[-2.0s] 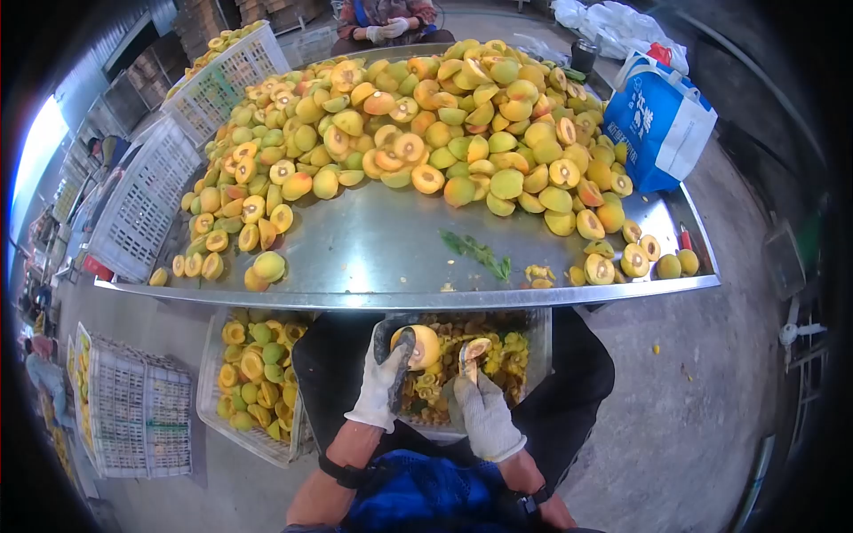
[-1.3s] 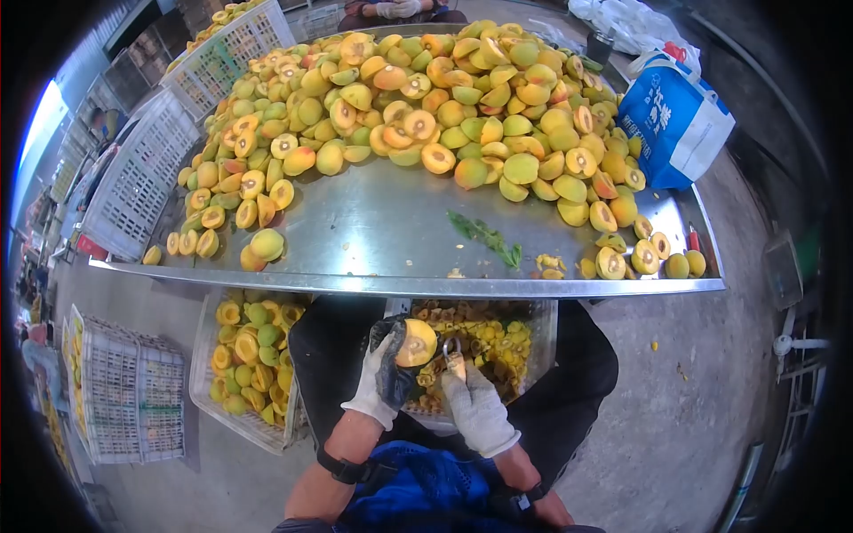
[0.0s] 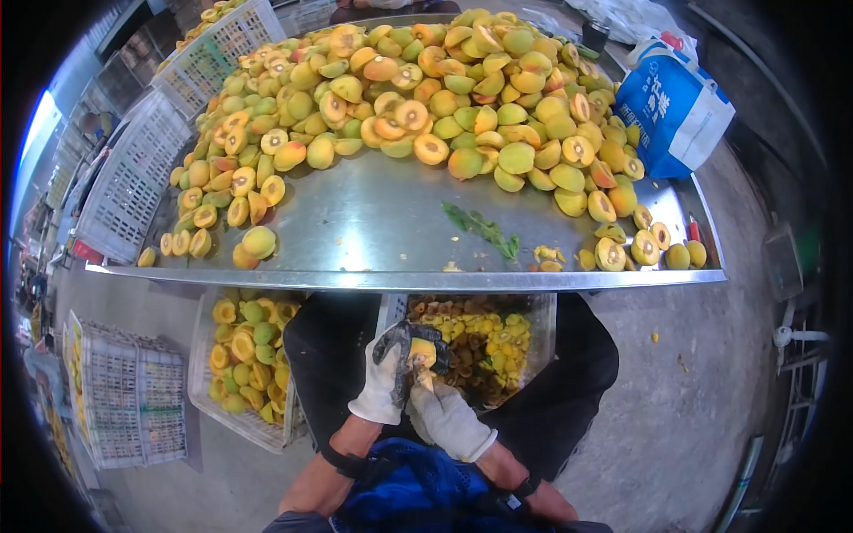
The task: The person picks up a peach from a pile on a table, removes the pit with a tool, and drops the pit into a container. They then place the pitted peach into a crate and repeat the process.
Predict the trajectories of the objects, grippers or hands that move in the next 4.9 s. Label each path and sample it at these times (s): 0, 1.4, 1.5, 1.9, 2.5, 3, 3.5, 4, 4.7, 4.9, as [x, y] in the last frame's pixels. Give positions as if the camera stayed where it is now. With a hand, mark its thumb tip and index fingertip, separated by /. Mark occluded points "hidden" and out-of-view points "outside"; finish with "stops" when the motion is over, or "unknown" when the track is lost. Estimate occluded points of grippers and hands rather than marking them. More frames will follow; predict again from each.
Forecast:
metal pitting tool: [422, 374] [440, 356] [437, 359] [440, 358] [445, 364] [437, 363] [446, 363] [442, 363] [457, 359] [471, 354]
yellow peach half: [421, 352] [431, 330] [432, 333] [439, 336] [448, 342] [436, 337] [438, 337] [450, 339] [419, 341] [331, 341]
left hand: [414, 346]/[423, 333] [446, 331]/[451, 314] [439, 336]/[449, 321] [445, 339]/[455, 322] [454, 343]/[463, 329] [441, 349]/[455, 328] [456, 351]/[460, 328] [445, 327]/[450, 320] [382, 312]/[422, 310] [299, 314]/[333, 313]
right hand: [418, 392]/[410, 403] [438, 367]/[430, 402] [435, 368]/[428, 405] [440, 368]/[435, 405] [449, 368]/[436, 402] [440, 368]/[430, 396] [442, 372]/[430, 398] [429, 395]/[430, 376] [464, 366]/[451, 396] [470, 362]/[462, 378]

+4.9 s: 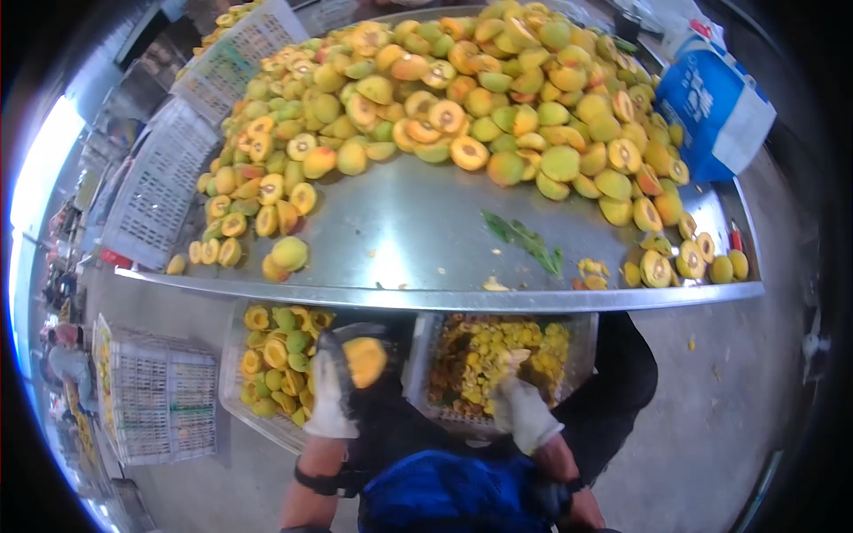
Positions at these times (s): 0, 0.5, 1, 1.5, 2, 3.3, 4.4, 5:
metal pitting tool: [508, 372] [500, 376] [469, 355] [472, 370] [466, 388] [507, 366] [462, 374] [462, 380]
green-yellow peach half: [289, 253] [291, 240] [450, 352] [465, 355] [464, 365] hidden hidden hidden
orange peach half: [273, 269] [273, 269] [273, 269] [273, 269] [273, 269] [273, 269] [450, 356] [457, 353]
left hand: [330, 335]/[366, 332] [299, 255]/[290, 220] [429, 338]/[447, 326] [448, 339]/[467, 338] [471, 346]/[478, 356] [259, 298]/[246, 279] [438, 349]/[447, 336] [454, 360]/[461, 329]
right hand: [507, 380]/[498, 396] [498, 392]/[489, 407] [470, 390]/[465, 387] [467, 391]/[469, 379] [461, 406]/[460, 396] [506, 370]/[491, 388] [465, 393]/[472, 381] [454, 393]/[451, 388]

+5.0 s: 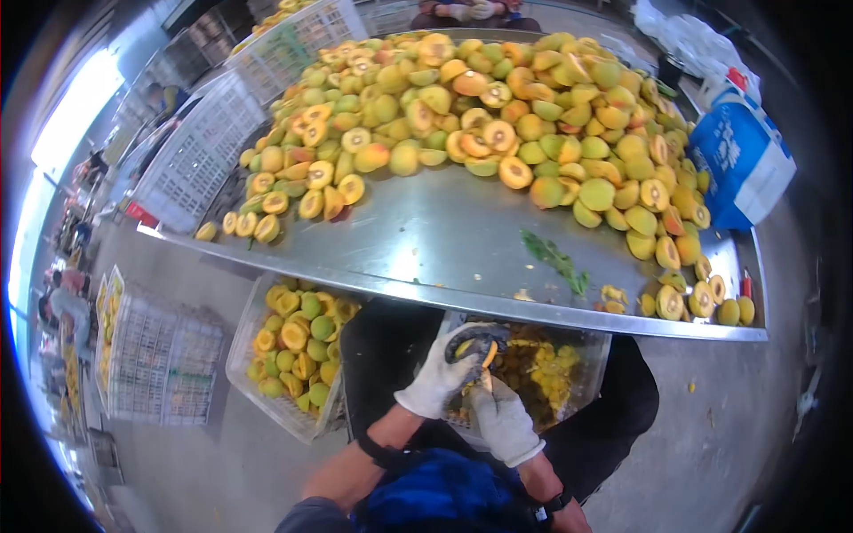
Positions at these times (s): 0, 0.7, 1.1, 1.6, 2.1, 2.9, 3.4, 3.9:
metal pitting tool: [485, 380] [485, 383] [494, 385] [528, 371] [505, 377] [495, 389] [492, 388] [488, 391]
orange peach half: [485, 353] [494, 359] [498, 369] [405, 347] hidden hidden hidden hidden
left hand: [485, 357]/[493, 330] [492, 344]/[503, 344] [461, 329]/[505, 348] [383, 331]/[402, 318] [330, 336]/[296, 301] [308, 382]/[302, 368] [306, 326]/[298, 313] [324, 340]/[306, 315]
right hand: [477, 390]/[472, 387] [480, 394]/[467, 411] [504, 396]/[496, 426] [529, 374]/[513, 392] [499, 389]/[493, 398] [489, 393]/[492, 397] [489, 387]/[489, 400] [483, 396]/[484, 406]

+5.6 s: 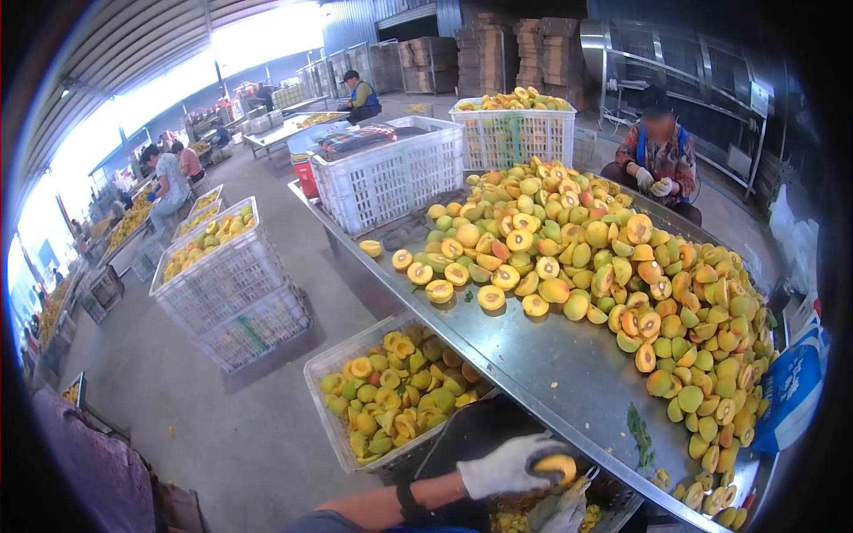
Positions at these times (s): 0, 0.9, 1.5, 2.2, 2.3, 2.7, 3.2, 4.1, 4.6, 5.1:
metal pitting tool: [588, 480] [541, 494] [541, 502] [538, 512] [539, 509] [549, 511] [559, 510] [550, 511] [554, 477] [556, 483]
red-tinged peach half: [554, 469] [539, 478] [552, 485] [555, 499] [554, 494] [554, 501] [542, 475] hidden hidden hidden
yellow peach half: [490, 297] [490, 297] [490, 297] [490, 297] [490, 297] [490, 297] [490, 297] [499, 304] [547, 455] [560, 467]
left hand: [551, 475]/[568, 443] [544, 458]/[551, 467] [556, 480]/[569, 460] [563, 486]/[570, 482] [566, 478]/[572, 479] [570, 482]/[572, 485] [534, 432]/[567, 452] [504, 308]/[493, 284] [557, 448]/[563, 427] [558, 455]/[566, 452]
right hand: [552, 502]/[570, 484] [532, 506]/[537, 506] [523, 517]/[522, 507] [526, 509]/[512, 519] [531, 512]/[517, 525] [547, 518]/[529, 528] [549, 528]/outside [540, 516]/[531, 523] [535, 496]/[544, 486] [544, 496]/[550, 493]

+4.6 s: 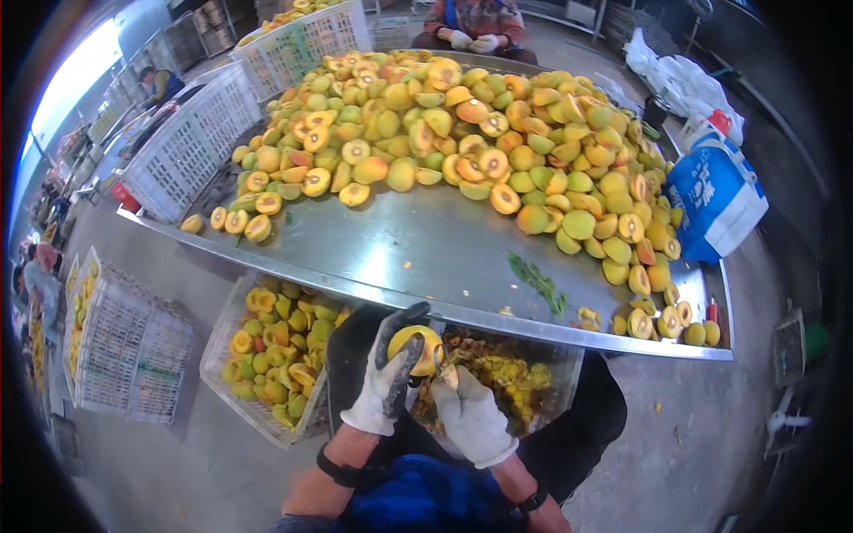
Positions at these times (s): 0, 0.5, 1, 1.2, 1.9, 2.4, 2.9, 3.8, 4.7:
metal pitting tool: [445, 369] [454, 374] [453, 387] [455, 383] [480, 398] [502, 381] [481, 378] [457, 379] [449, 396]
yellow peach half: [416, 350] [445, 356] [456, 366] [459, 364] [459, 365] hidden hidden hidden hidden
yellow peach half: [259, 228] [259, 228] [259, 228] [259, 228] [259, 228] [259, 228] [280, 239] [449, 362] [459, 379]
left hand: [418, 340]/[419, 312] [428, 346]/[444, 336] [455, 351]/[463, 347] [459, 352]/[470, 351] [432, 323]/[464, 335] [251, 231]/[246, 224] [290, 246]/[281, 218] [436, 360]/[443, 344] [461, 368]/[470, 365]
right hand: [436, 400]/[442, 384] [448, 394]/[455, 388] [445, 402]/[440, 398] [450, 400]/[436, 411] [490, 402]/[479, 433] [500, 384]/[491, 402] [475, 385]/[465, 396] [453, 394]/[456, 391] [450, 407]/[440, 428]

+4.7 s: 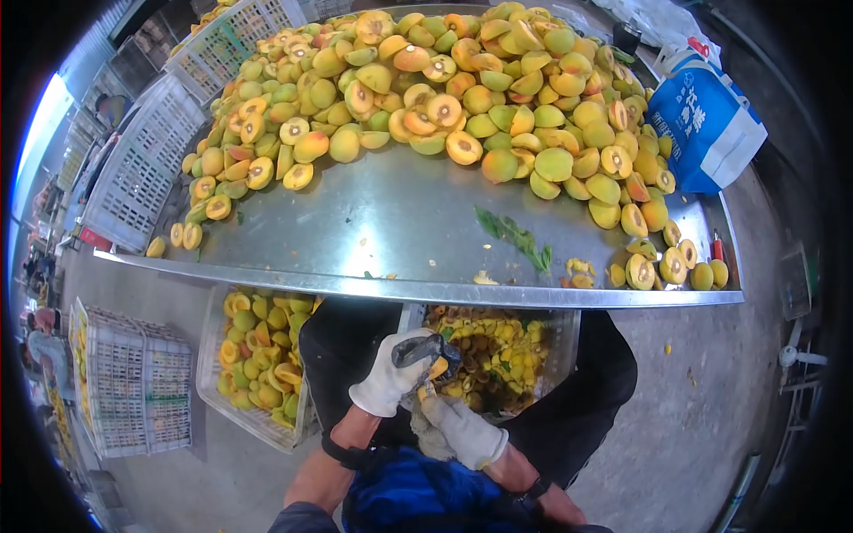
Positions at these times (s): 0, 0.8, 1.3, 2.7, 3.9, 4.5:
metal pitting tool: [425, 388] [489, 352] [475, 355] [457, 352] [505, 367] [514, 380]
yellow peach half: [217, 207] [217, 207] [217, 194] [420, 360] [445, 377] [471, 372]
left hand: [434, 354]/[446, 348] [220, 307]/[214, 288] [227, 211]/[211, 195] [402, 342]/[408, 328] [464, 376]/[449, 347] [483, 368]/[479, 339]
right hand: [428, 401]/[422, 424] [488, 353]/[485, 378] [467, 363]/[459, 373] [441, 374]/[440, 352] [497, 384]/[479, 386] [505, 392]/[490, 402]

